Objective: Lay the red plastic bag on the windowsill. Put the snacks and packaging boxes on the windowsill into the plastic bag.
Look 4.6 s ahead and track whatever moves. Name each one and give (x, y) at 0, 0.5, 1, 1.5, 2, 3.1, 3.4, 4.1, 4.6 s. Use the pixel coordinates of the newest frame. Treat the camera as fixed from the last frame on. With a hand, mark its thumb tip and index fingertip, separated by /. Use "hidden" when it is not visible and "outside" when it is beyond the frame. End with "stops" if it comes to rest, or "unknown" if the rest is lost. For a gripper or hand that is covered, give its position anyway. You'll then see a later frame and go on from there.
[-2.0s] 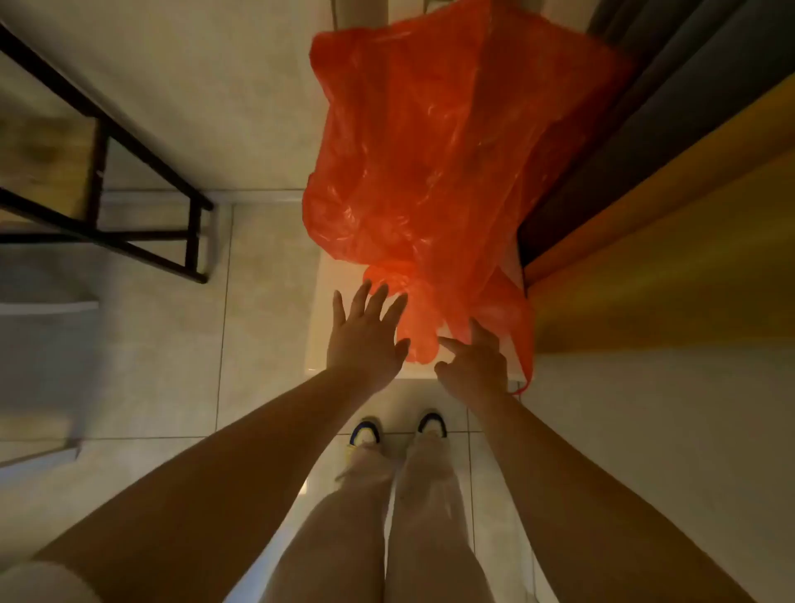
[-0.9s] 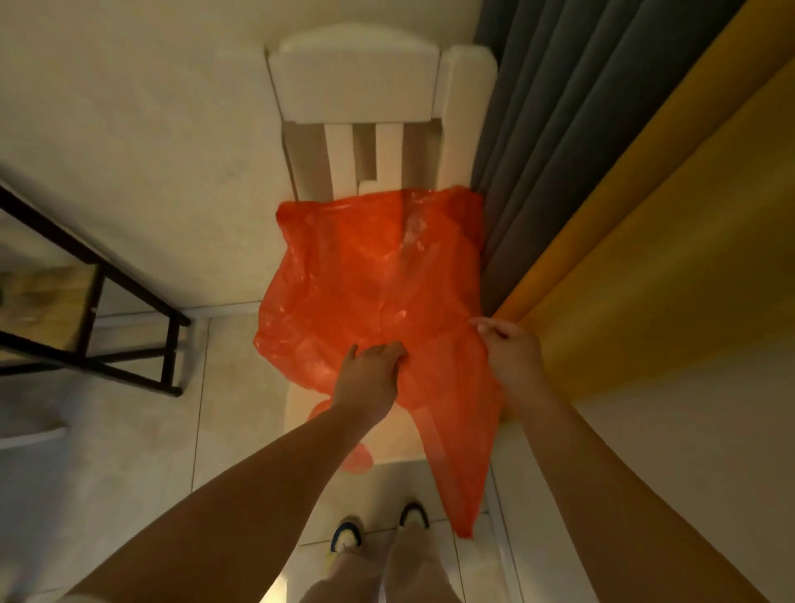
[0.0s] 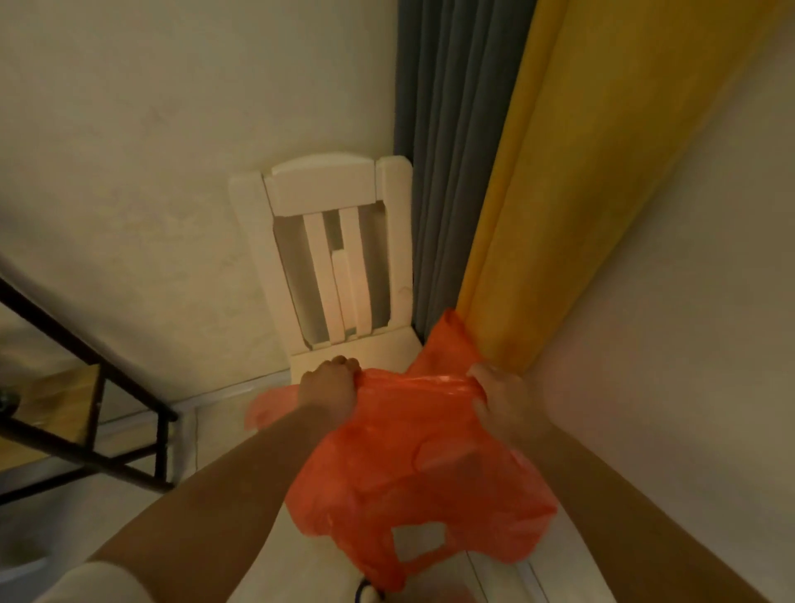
red plastic bag: (416, 454) outside outside outside hidden hidden outside outside outside
left hand: (349, 377)/(358, 369) (434, 538)/(431, 484) outside outside unknown
right hand: (475, 391)/(464, 377) (611, 544)/(603, 539) outside unknown

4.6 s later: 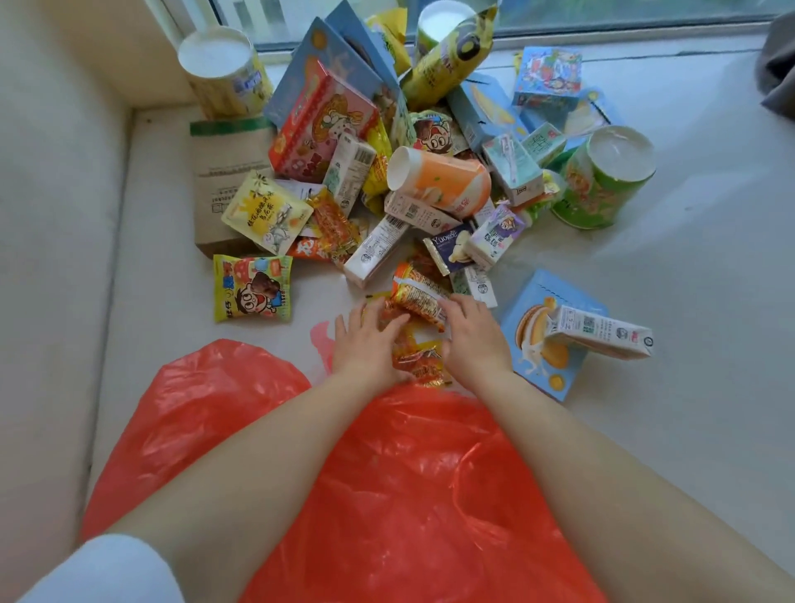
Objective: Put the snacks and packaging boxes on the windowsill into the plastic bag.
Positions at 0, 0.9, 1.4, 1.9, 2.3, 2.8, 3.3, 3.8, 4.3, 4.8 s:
small clear orange snack packet: (422, 362) (414, 337) (386, 316) (355, 253) (361, 244) (348, 255) (336, 346) (276, 524) (342, 563) (316, 511)
long clear orange snack packet: (333, 221) (333, 221) (333, 221) (337, 219) (346, 212) (330, 223) (310, 320) (269, 505) (370, 506) (370, 494)
orange striped snack packet: (420, 295) (418, 299) (425, 313) (410, 275) (413, 273) (417, 274) (417, 337) (465, 520) (417, 552) (458, 536)
dark blue biscuit packet: (451, 247) (451, 247) (451, 247) (451, 247) (455, 243) (450, 247) (443, 314) (435, 391) (425, 477) (436, 475)
left hand: (418, 374)/(406, 305) (395, 347)/(394, 323) (367, 327)/(368, 312) (351, 233)/(340, 230) (360, 224)/(353, 228) (344, 241)/(342, 255) (328, 363)/(321, 364) (228, 553)/(242, 521) (303, 592)/(348, 529) (218, 459)/(257, 406)
right hand: (445, 334)/(440, 295) (441, 326)/(415, 286) (443, 333)/(432, 296) (439, 288)/(418, 258) (434, 277)/(427, 253) (441, 292)/(423, 256) (412, 381)/(398, 306) (504, 532)/(455, 490) (439, 568)/(407, 526) (478, 437)/(440, 392)

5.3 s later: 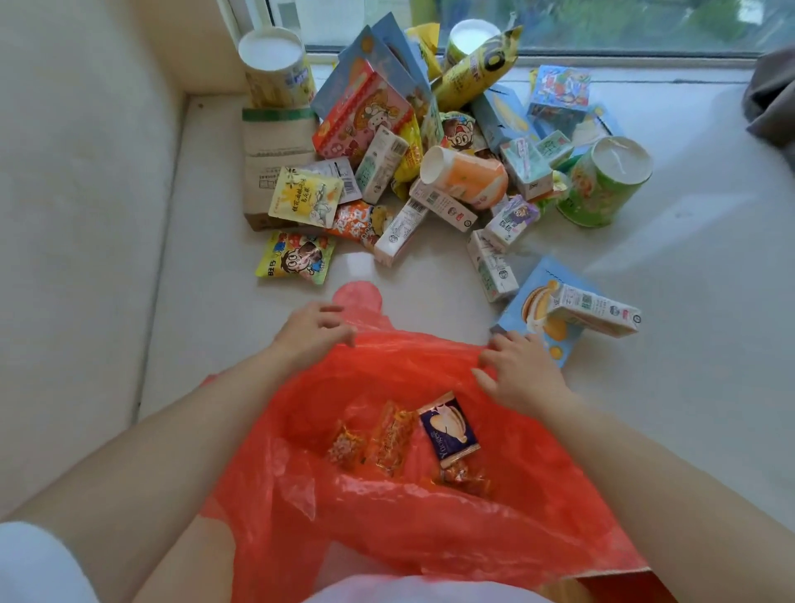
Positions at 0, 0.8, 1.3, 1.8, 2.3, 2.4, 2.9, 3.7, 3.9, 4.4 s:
white and green milk carton: (400, 231) (403, 225) (415, 251) (444, 258) (426, 265) (415, 271) (391, 276) (380, 259) (381, 261) (369, 401)
white and green milk carton: (595, 311) (566, 304) (498, 286) (482, 275) (466, 272) (461, 271) (469, 292) (467, 297) (464, 309) (436, 419)
white and green milk carton: (493, 265) (493, 265) (493, 265) (493, 265) (482, 241) (480, 239) (481, 241) (483, 233) (480, 233) (438, 364)
left hand: (357, 335)/(358, 345) (404, 258)/(409, 250) (415, 277)/(400, 229) (430, 263)/(430, 243) (418, 277)/(408, 257) (406, 284)/(395, 264) (404, 275)/(375, 274) (395, 262)/(385, 260) (394, 269)/(375, 266) (365, 443)/(344, 427)
right hand: (469, 365)/(479, 362) (540, 291)/(546, 251) (478, 267)/(500, 264) (467, 281)/(480, 266) (456, 281)/(462, 271) (451, 278)/(460, 270) (446, 264)/(453, 274) (443, 268)/(454, 272) (440, 275)/(451, 278) (416, 437)/(431, 401)

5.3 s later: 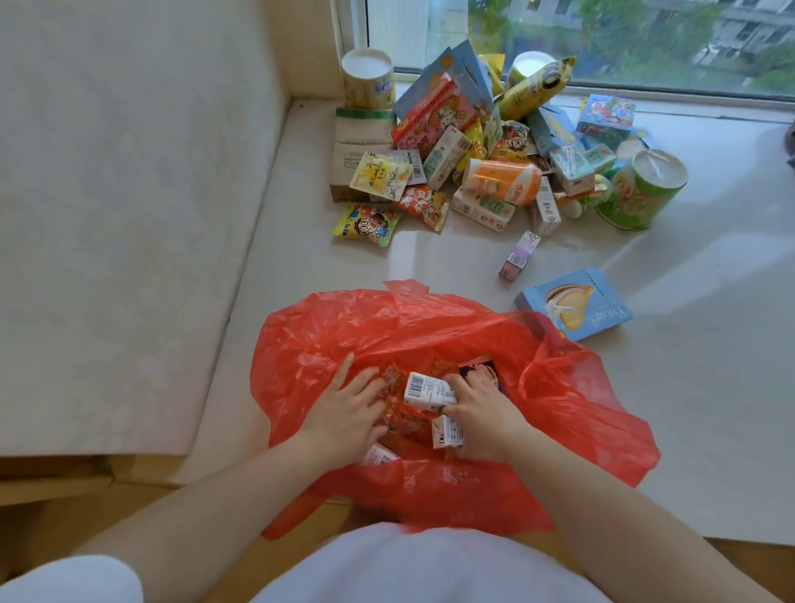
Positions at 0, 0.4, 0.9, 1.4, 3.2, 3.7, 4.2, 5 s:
red plastic bag: (441, 410) (442, 419) (433, 402) (440, 403) (435, 382) stops
white and green milk carton: (447, 431) (410, 396) (348, 340) (406, 324) (472, 316) stops
white and green milk carton: (430, 390) (383, 363) (327, 311) (366, 310) hidden hidden (360, 307) (360, 307)
small purple drink carton: (519, 255) (519, 255) (519, 255) (519, 255) (530, 245) (524, 259) (567, 279) (411, 300)
light blue cake box: (574, 307) (574, 307) (574, 307) (574, 307) (555, 317) (584, 313) (587, 320) (466, 299)
left hand: (379, 435)/(372, 410) (303, 325)/(317, 305) (292, 321)/(303, 302) (360, 319)/(367, 291) (537, 260)/(515, 234) (524, 267)/(506, 270) (565, 288)/(568, 293) (411, 322)/(386, 305)
right hand: (449, 446)/(438, 401) (409, 406)/(392, 371) (356, 345)/(338, 322) (429, 341)/(416, 305) (581, 336)/(547, 269) (587, 305)/(618, 277) (620, 287)/(631, 310) (492, 285)/(500, 275)

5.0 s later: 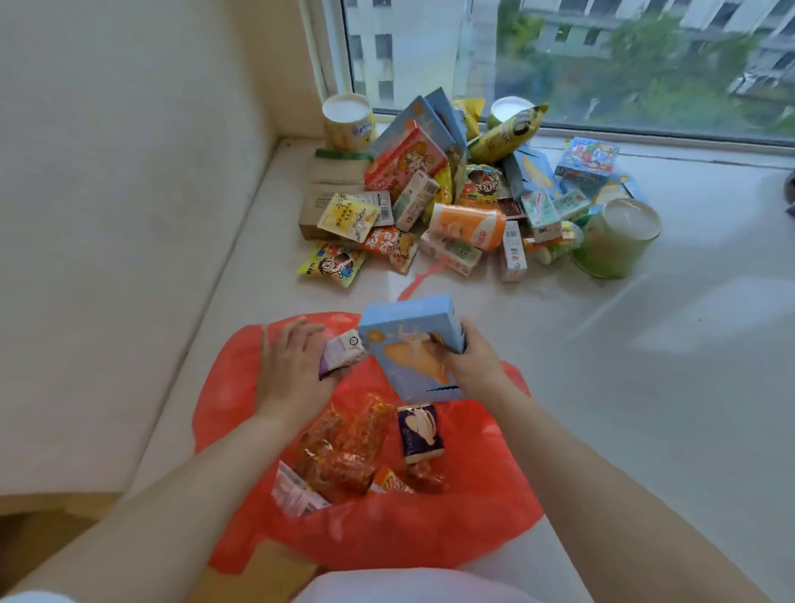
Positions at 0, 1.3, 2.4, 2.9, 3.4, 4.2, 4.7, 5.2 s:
red plastic bag: (366, 448) (391, 434) (393, 426) stops
small purple drink carton: (342, 352) (302, 435) stops
light blue cake box: (416, 348) (455, 444) stops
pale yellow sachet: (349, 216) (349, 216) (354, 216) (372, 224) (336, 247) (340, 231) (360, 271) (319, 377)
white sachet with barcode: (376, 208) (376, 208) (376, 208) (381, 206) (345, 219) (343, 201) (358, 232) (326, 366)
green-yellow cartoon snack packet: (332, 262) (332, 262) (332, 262) (332, 262) (345, 271) (364, 214) (396, 237) (322, 350)
orange snack bag with white lettering: (390, 246) (390, 246) (387, 244) (379, 261) (401, 276) (407, 257) (413, 290) (396, 388)
left hand: (345, 374)/(322, 354) (256, 317)/(257, 298) (353, 227)/(340, 219) (371, 241)/(370, 193) (343, 249)/(336, 248) (347, 227)/(336, 229) (365, 266)/(352, 259) (311, 381)/(303, 364)
right hand: (427, 341)/(436, 330) (524, 371)/(521, 349) (384, 244)/(392, 221) (376, 266)/(386, 225) (401, 282)/(410, 262) (397, 267)/(410, 245) (393, 306)/(413, 278) (402, 400)/(407, 362)

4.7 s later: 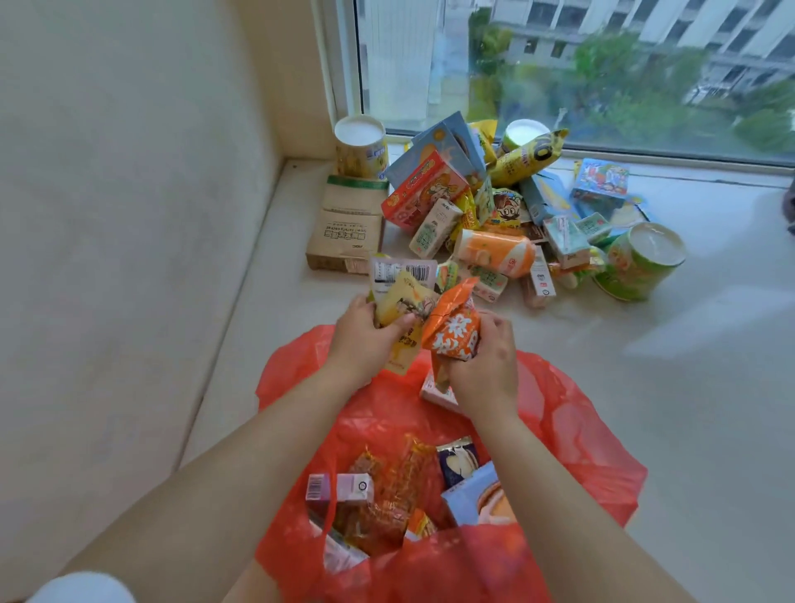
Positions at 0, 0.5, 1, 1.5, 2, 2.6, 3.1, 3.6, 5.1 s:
pale yellow sachet: (405, 313) (354, 430) (311, 479) hidden hidden hidden hidden hidden hidden
white sachet with barcode: (405, 274) (364, 411) (331, 465) hidden hidden hidden hidden hidden hidden
green-yellow cartoon snack packet: (443, 276) (356, 394) (329, 435) (319, 420) stops
orange snack bag with white lettering: (452, 326) (432, 427) (402, 468) (402, 478) stops
orange and white drink cup: (494, 252) (494, 252) (494, 252) (494, 252) (494, 252) (495, 250) (477, 260) (481, 264) (404, 412)
pale green milk carton: (566, 241) (566, 241) (566, 241) (566, 241) (566, 241) (566, 241) (561, 234) (566, 236) (518, 402)
left hand: (414, 309)/(398, 301) (350, 428)/(337, 408) (311, 468)/(318, 442) (421, 411)/(432, 372) (535, 345)/(535, 308) (524, 269)/(528, 245) (490, 264)/(497, 228) (496, 270)/(498, 238) (441, 450)/(395, 396)
right hand: (443, 349)/(461, 317) (450, 446)/(451, 403) (409, 490)/(424, 446) (485, 413)/(471, 390) (601, 352)/(587, 333) (585, 285)/(574, 248) (568, 277)/(555, 244) (562, 272)/(563, 245) (518, 424)/(526, 393)

